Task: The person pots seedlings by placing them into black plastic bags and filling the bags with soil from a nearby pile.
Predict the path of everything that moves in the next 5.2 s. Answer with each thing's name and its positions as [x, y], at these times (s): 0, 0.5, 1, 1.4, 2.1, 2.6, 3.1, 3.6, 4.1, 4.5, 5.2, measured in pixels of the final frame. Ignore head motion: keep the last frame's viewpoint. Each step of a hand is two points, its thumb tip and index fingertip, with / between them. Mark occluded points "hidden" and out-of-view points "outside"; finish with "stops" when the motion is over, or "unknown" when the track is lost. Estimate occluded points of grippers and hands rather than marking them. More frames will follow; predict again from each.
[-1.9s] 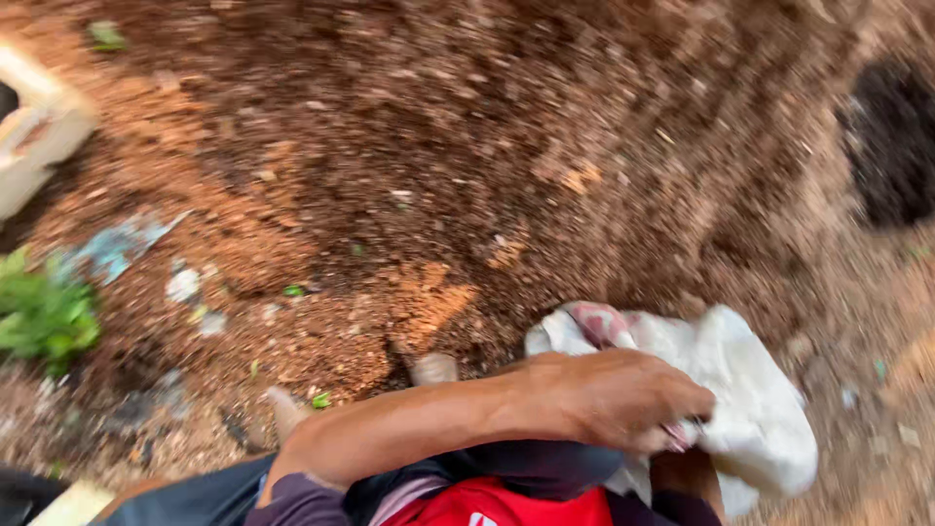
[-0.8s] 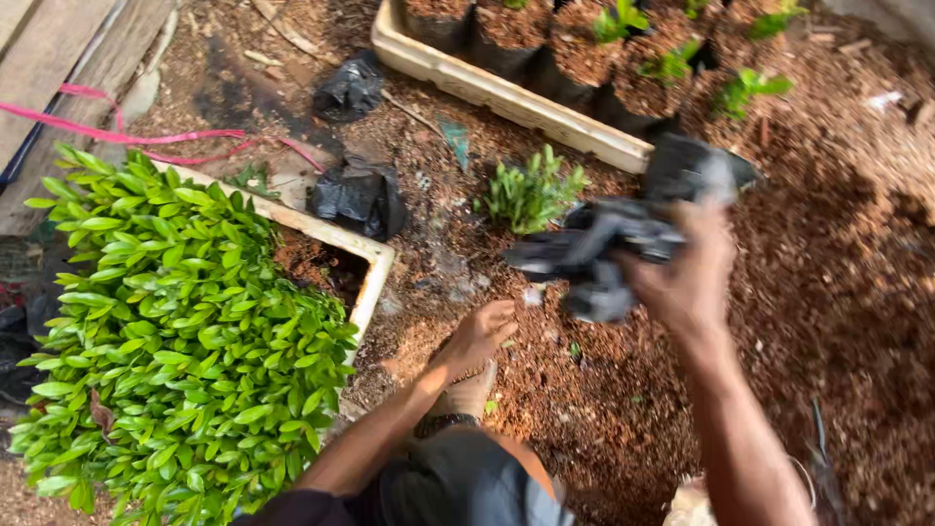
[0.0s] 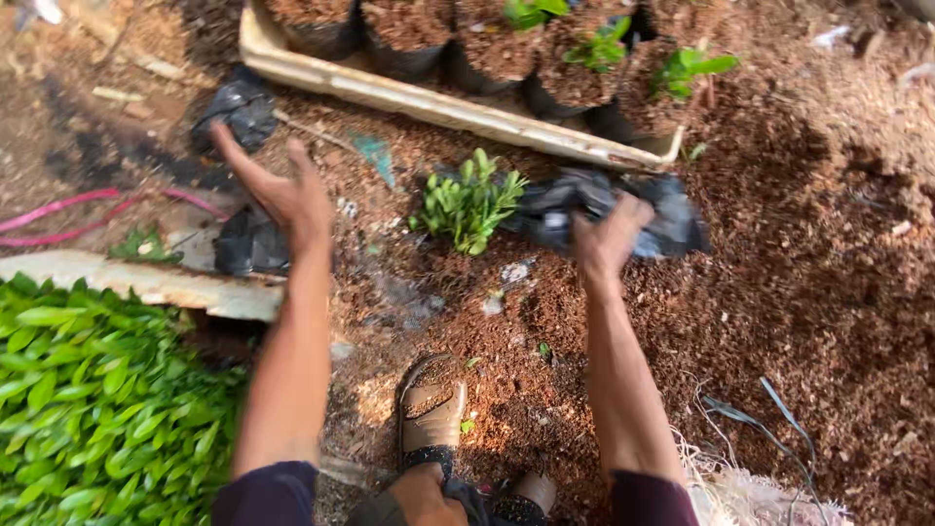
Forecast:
white woven sack: [760, 500] [760, 500] [760, 500] [760, 500] outside outside stops
black plastic planting bag: [237, 114] [227, 119] [504, 311] [572, 325] [488, 327] [520, 348] [519, 360] [524, 356] [549, 378] [559, 381] [555, 372]
left hand: [298, 143]/[213, 128] [228, 159]/[214, 144] [478, 315]/[491, 300] [511, 372]/[490, 310] [479, 341]/[474, 311] [502, 336]/[503, 312] [492, 336]/[480, 359] [502, 348]/[496, 361] [524, 368]/[540, 347] [518, 359]/[523, 325] [513, 385]/[522, 337]
right hand: [565, 209]/[613, 194] [593, 219]/[646, 175] [555, 335]/[540, 303] [564, 370]/[560, 354] outside outside/[746, 523] [564, 369]/[561, 363] [544, 387]/[540, 384] [565, 396]/[562, 391] [554, 415]/[554, 400] [543, 371]/[533, 369]

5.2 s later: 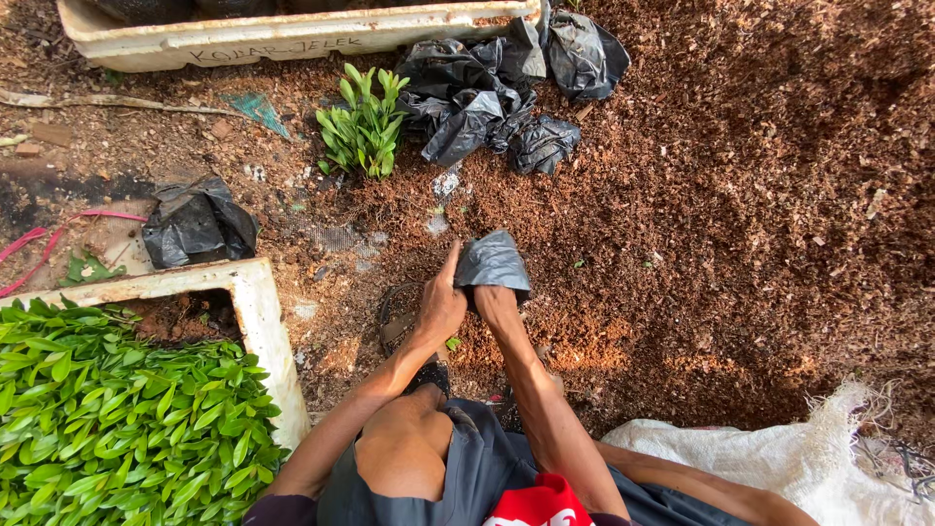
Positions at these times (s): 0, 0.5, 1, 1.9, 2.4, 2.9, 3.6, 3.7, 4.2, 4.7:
black plastic planting bag: [492, 264] [444, 241] [459, 247] [465, 259] [462, 250] [476, 242] [464, 247] [463, 245] [464, 249] [467, 238]
left hand: [456, 290]/[451, 242] [429, 266]/[406, 216] [450, 245]/[419, 211] [438, 250]/[427, 228] [442, 272]/[430, 222] [452, 275]/[443, 223] [447, 280]/[439, 229] [443, 282]/[435, 232] [442, 286]/[437, 230] [446, 278]/[443, 228]
right hand: [483, 269]/[475, 271] [561, 284]/[565, 273] [559, 298]/[584, 252] [477, 307]/[465, 305] [510, 337]/[503, 329] [612, 294]/[625, 292] [699, 347]/[668, 329] [700, 354]/[671, 340] [693, 369]/[664, 361] [618, 343]/[588, 329]

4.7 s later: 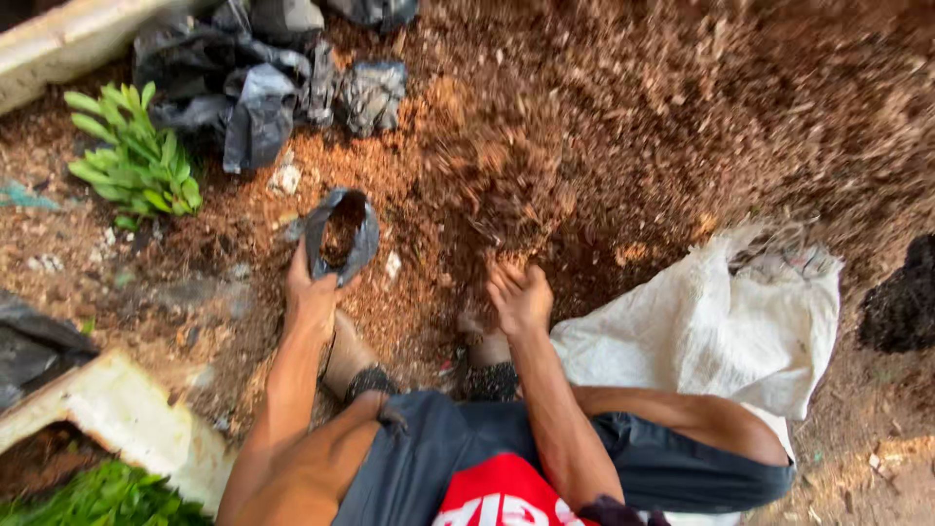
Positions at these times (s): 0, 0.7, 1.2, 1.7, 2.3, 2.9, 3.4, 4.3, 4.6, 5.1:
black plastic planting bag: [340, 235] [346, 239] [348, 241] [362, 233] [381, 253] [391, 227] [387, 237] [395, 242] [398, 228] [389, 238]
left hand: [337, 285]/[311, 236] [337, 290]/[313, 238] [340, 291]/[314, 238] [366, 278]/[338, 233] [351, 241]/[323, 217] [345, 250]/[341, 225] [347, 263]/[318, 228] [352, 227]/[349, 203] [359, 234]/[354, 213] [341, 255]/[328, 214]
right hand: [533, 271]/[502, 270] [376, 358]/[382, 350] [531, 207]/[538, 190] [520, 191]/[555, 162] [466, 230]/[478, 190] [378, 238]/[373, 231] [420, 241]/[411, 217] [376, 262]/[375, 223] [391, 242]/[386, 233] [453, 215]/[482, 185]

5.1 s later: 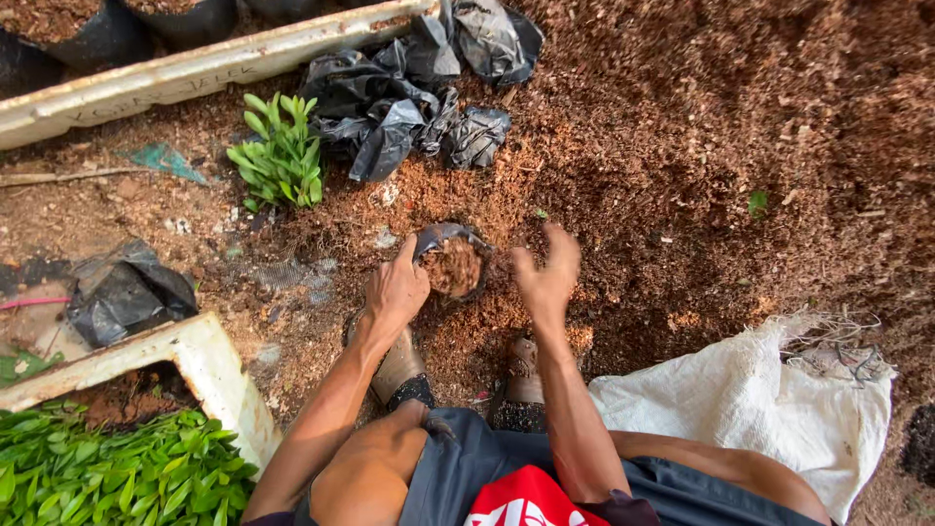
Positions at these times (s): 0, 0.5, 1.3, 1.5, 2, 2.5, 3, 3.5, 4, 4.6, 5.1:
black plastic planting bag: [451, 263] [448, 263] [443, 259] [420, 267] [443, 268] stops
green seedling: hidden hidden hidden hidden hidden [124, 249] [55, 359] [148, 379] [276, 349] [380, 289] [436, 294]
left hand: [412, 272]/[407, 233] [430, 242]/[429, 222] [434, 260]/[422, 229] [363, 247]/[348, 231] [311, 212]/[288, 211] [222, 251]/[233, 243] [175, 330]/[172, 320] [272, 309]/[270, 295] [373, 314]/[368, 286] [422, 269]/[420, 259] [433, 271]/[439, 264]
right hand: [519, 254]/[551, 231] [492, 276]/[496, 256] [456, 269]/[457, 269] [425, 267]/[427, 261] [346, 240]/[327, 225] [323, 236]/[304, 219] [302, 250]/[288, 228] [334, 316]/[325, 284] [388, 337]/[387, 297] [449, 298]/[445, 261] [444, 291]/[459, 265]

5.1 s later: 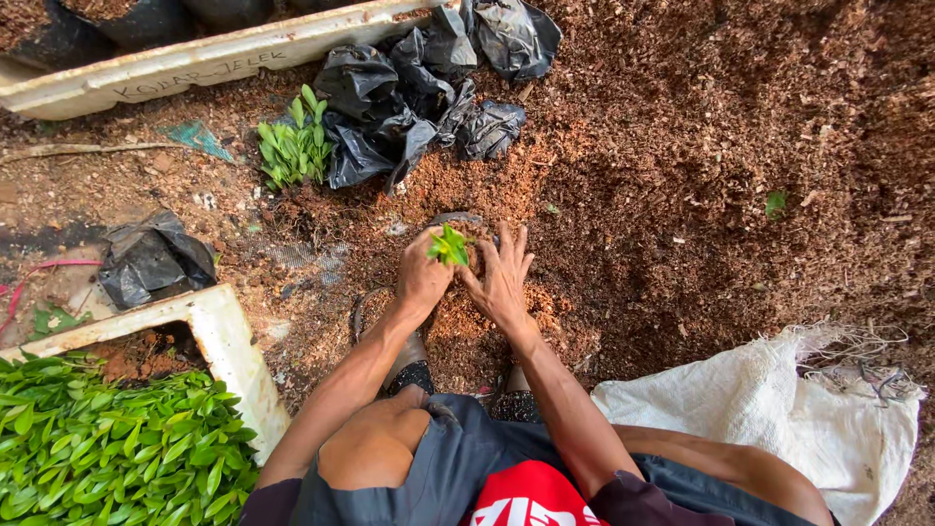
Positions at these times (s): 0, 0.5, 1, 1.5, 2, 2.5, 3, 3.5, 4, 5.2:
green seedling: [449, 247] [467, 258] [443, 252] stops
left hand: [451, 246]/[457, 240] [457, 259]/[465, 250] [467, 263]/[467, 251] [470, 267]/[463, 270] [462, 258]/[442, 202] [465, 236]/[475, 227] [440, 238]/[465, 216] [427, 233]/[456, 202] [433, 236]/[457, 211] [442, 247]/[444, 213]
right hand: [460, 267]/[478, 245] [479, 259]/[474, 240] [512, 247]/[503, 227] [488, 250]/[480, 248] [507, 249]/[509, 240] [483, 252]/[489, 238] [473, 251]/[478, 238] [475, 239]/[474, 225] [470, 244]/[477, 235] [475, 252]/[480, 231]

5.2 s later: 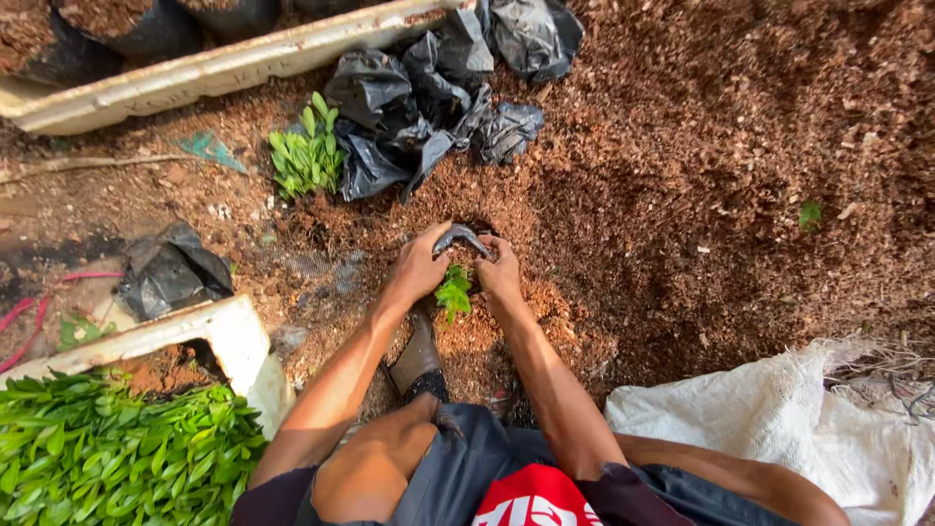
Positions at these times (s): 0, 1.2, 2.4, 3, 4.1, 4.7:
left hand: [442, 260]/[444, 225] [446, 254]/[435, 235] [429, 252]/[429, 223] [454, 227]/[448, 202] [443, 225]/[427, 206] [450, 240]/[431, 228]
right hand: [476, 263]/[480, 242] [500, 268]/[517, 246] [504, 263]/[523, 235] [514, 263]/[515, 241] [512, 260]/[516, 247] [485, 254]/[488, 234]

